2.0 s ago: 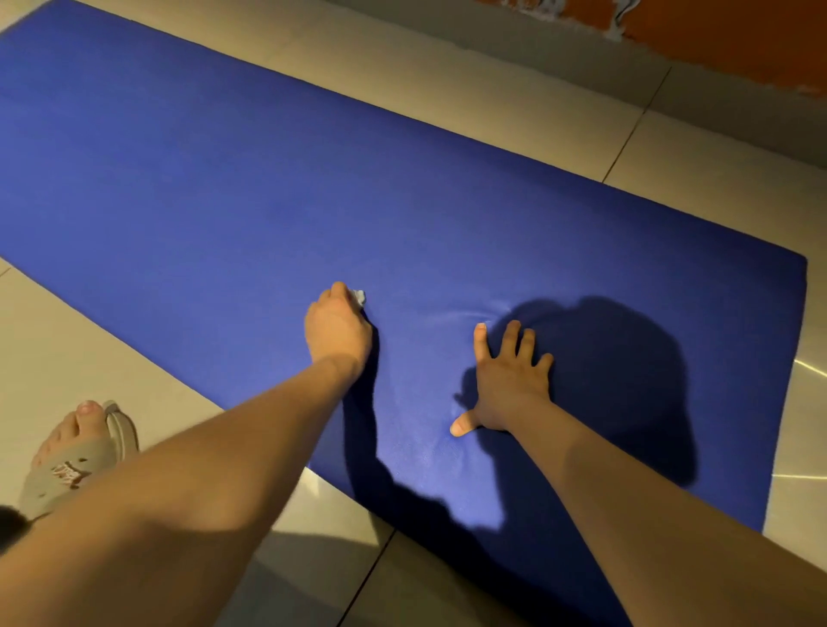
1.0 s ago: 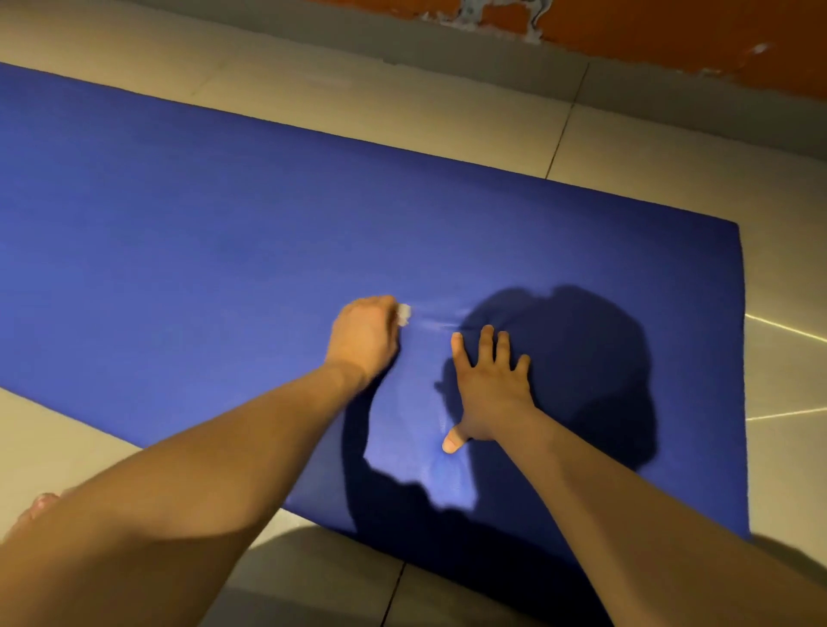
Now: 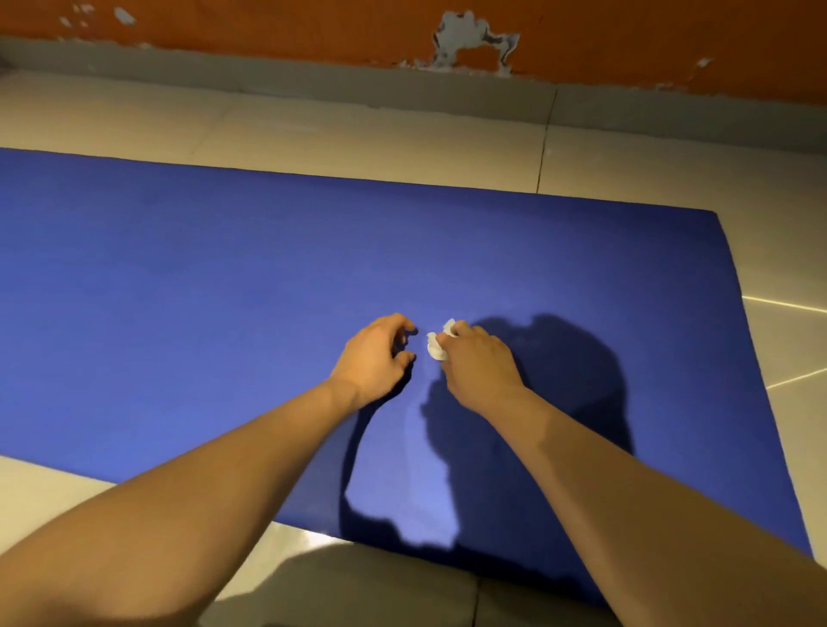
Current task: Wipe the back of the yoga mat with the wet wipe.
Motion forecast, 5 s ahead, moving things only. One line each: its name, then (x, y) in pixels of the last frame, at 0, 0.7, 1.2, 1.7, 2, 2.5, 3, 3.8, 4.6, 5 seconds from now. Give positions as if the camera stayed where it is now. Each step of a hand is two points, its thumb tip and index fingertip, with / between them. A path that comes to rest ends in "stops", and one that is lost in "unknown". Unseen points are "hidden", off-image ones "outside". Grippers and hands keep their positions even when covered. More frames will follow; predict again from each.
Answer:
white wet wipe: (439, 343) (413, 331) (396, 323) (467, 332) (401, 315) (407, 320) (307, 322) (349, 344) (399, 379) (300, 369)
left hand: (409, 355)/(413, 336) (287, 426)/(265, 335) (285, 418)/(268, 331) (284, 423)/(268, 337) (283, 421)/(272, 336) (225, 383)/(241, 294) stops
right hand: (452, 360)/(441, 346) (404, 334)/(410, 331) (385, 362)/(399, 318) (423, 359)/(463, 328) (352, 344)/(396, 316) (361, 354)/(406, 322) (259, 359)/(306, 326) (295, 383)/(350, 348) (338, 405)/(402, 384) (237, 402)/(299, 377)

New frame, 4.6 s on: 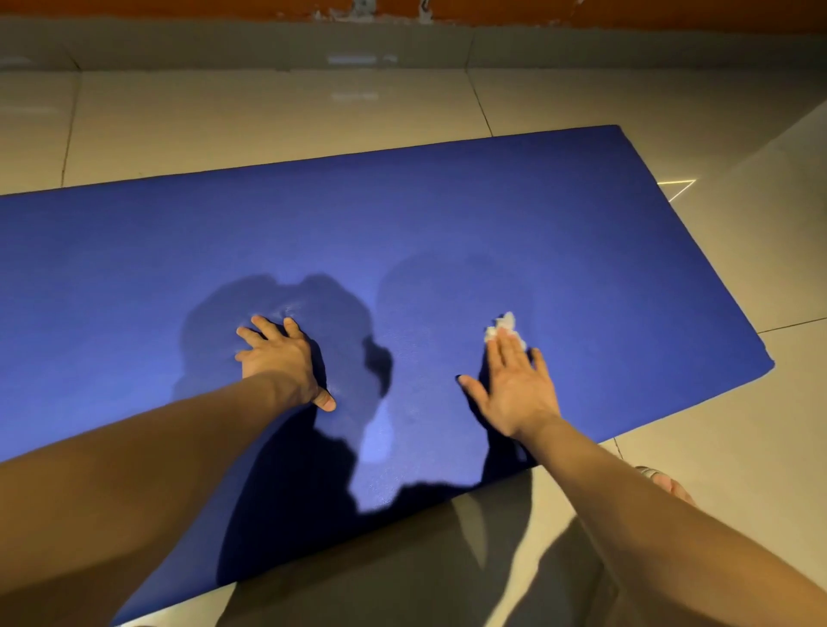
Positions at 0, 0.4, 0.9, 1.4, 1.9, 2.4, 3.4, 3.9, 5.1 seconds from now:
white wet wipe: (504, 330) (411, 361) (466, 358) (516, 354) (450, 383) (402, 408) (507, 392) (397, 439) hidden
left hand: (340, 408)/(283, 314) (340, 408)/(283, 315) (339, 408)/(282, 314) (341, 408)/(281, 315) (340, 408)/(281, 314) (339, 409)/(282, 315) (340, 408)/(281, 315) (339, 409)/(282, 316) (355, 497)/(331, 377)
right hand: (464, 375)/(496, 335) (374, 417)/(404, 371) (415, 389)/(457, 363) (474, 391)/(504, 360) (443, 435)/(441, 399) (376, 462)/(393, 422) (505, 426)/(499, 412) (411, 451)/(407, 440) (520, 437)/(519, 424)

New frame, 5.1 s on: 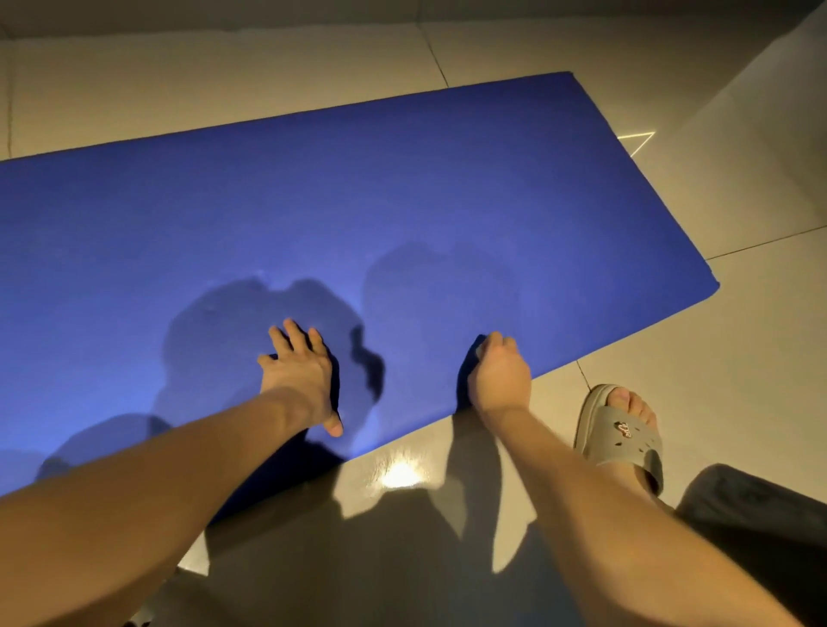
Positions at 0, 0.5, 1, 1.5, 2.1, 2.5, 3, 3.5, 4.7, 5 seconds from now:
white wet wipe: hidden hidden (457, 381) (479, 379) (512, 365) (414, 403) (382, 417) (397, 405) (341, 425) (287, 458)
left hand: (340, 430)/(307, 324) (342, 430)/(303, 324) (343, 427)/(306, 322) (344, 426)/(306, 323) (345, 428)/(308, 323) (345, 429)/(305, 323) (348, 429)/(306, 324) (281, 452)/(244, 388) (245, 486)/(202, 390) (248, 487)/(204, 389)
right hand: (490, 365)/(489, 354) (530, 364)/(526, 355) (463, 399)/(459, 390) (477, 394)/(476, 390) (512, 384)/(508, 377) (431, 424)/(421, 413) (385, 442)/(380, 429) (407, 425)/(401, 414) (352, 428)/(355, 423) (299, 471)/(295, 449)

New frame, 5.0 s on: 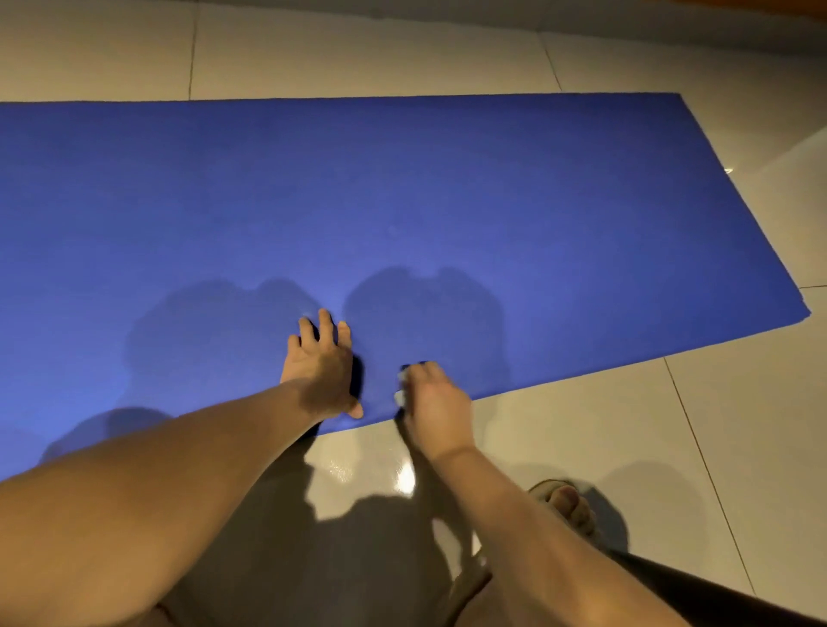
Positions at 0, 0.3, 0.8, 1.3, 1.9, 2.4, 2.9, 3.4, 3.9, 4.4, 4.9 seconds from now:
white wet wipe: (402, 390) (497, 351) (471, 348) (405, 362) (371, 349) (477, 309) (468, 313) (383, 332) (432, 303) (497, 286) (431, 285)
left hand: (364, 410)/(337, 318) (367, 407)/(337, 317) (371, 406)/(339, 314) (370, 406)/(337, 314) (367, 406)/(334, 315) (364, 406)/(333, 318) (365, 407)/(337, 317) (342, 326)/(321, 301) (332, 301)/(300, 267) stops
right hand: (412, 403)/(409, 384) (508, 345)/(509, 351) (481, 357)/(478, 351) (420, 392)/(420, 375) (386, 381)/(382, 370) (484, 308)/(482, 322) (477, 321)/(478, 317) (393, 335)/(391, 333) (435, 309)/(435, 311) (503, 287)/(508, 292) (438, 295)/(440, 286)

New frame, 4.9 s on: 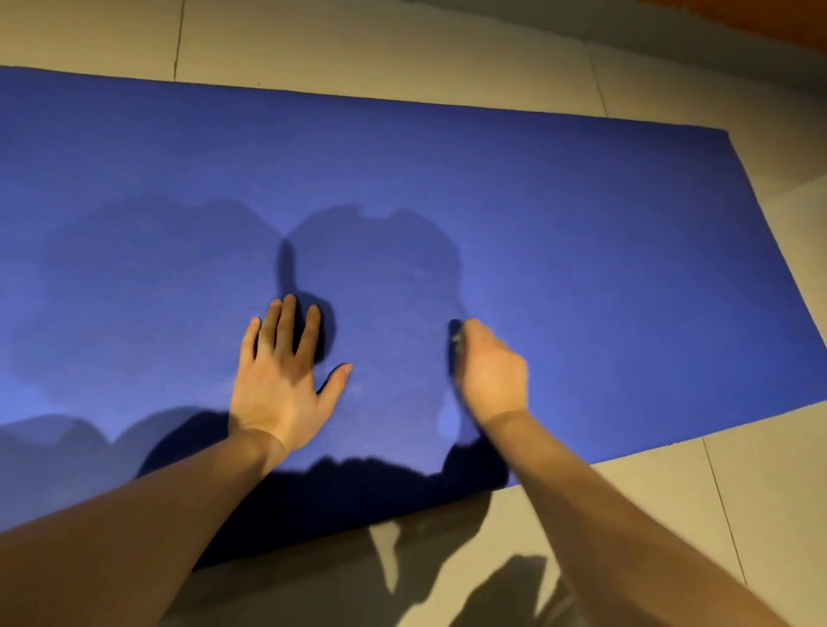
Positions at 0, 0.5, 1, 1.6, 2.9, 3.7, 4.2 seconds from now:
white wet wipe: (459, 339) (403, 339) (484, 308) (512, 306) (495, 333) (381, 346) (368, 366)
left hand: (342, 361)/(304, 311) (344, 361)/(307, 310) (344, 361)/(306, 311) (343, 361)/(305, 312) (339, 358)/(308, 312) (247, 492)/(208, 360) (236, 510)/(226, 410)
right hand: (466, 351)/(469, 342) (418, 357)/(416, 346) (491, 313)/(492, 313) (453, 319)/(484, 313) (430, 354)/(477, 330) (308, 382)/(357, 338) (370, 409)/(357, 381)

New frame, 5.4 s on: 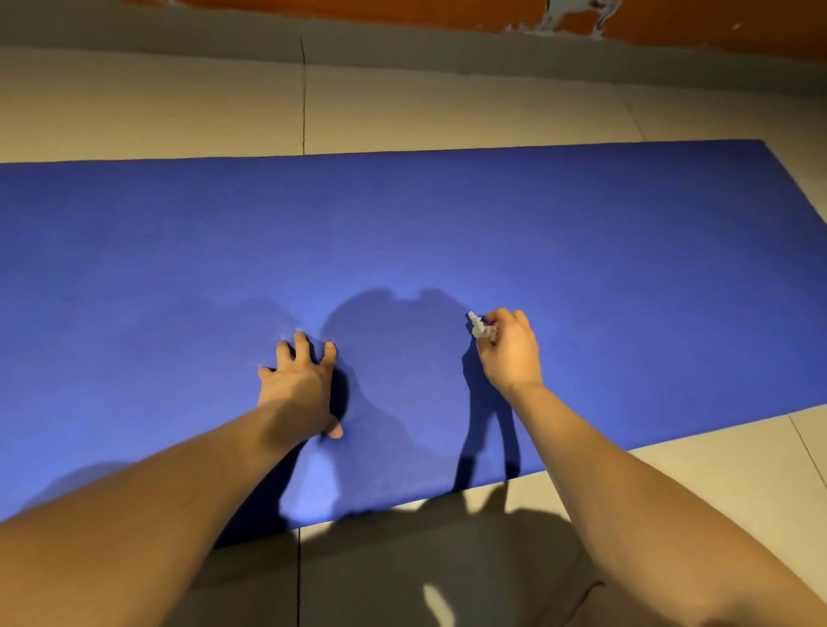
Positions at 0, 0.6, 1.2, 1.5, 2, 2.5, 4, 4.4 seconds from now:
white wet wipe: (482, 327) (429, 338) (395, 379) (505, 362) (426, 390) (399, 393) (419, 452) (452, 442)
right hand: (486, 332)/(484, 336) (446, 361)/(429, 348) (407, 379)/(405, 376) (513, 360)/(520, 359) (433, 390)/(433, 383) (414, 404)/(411, 394) (432, 486)/(425, 460) (460, 460)/(459, 439)

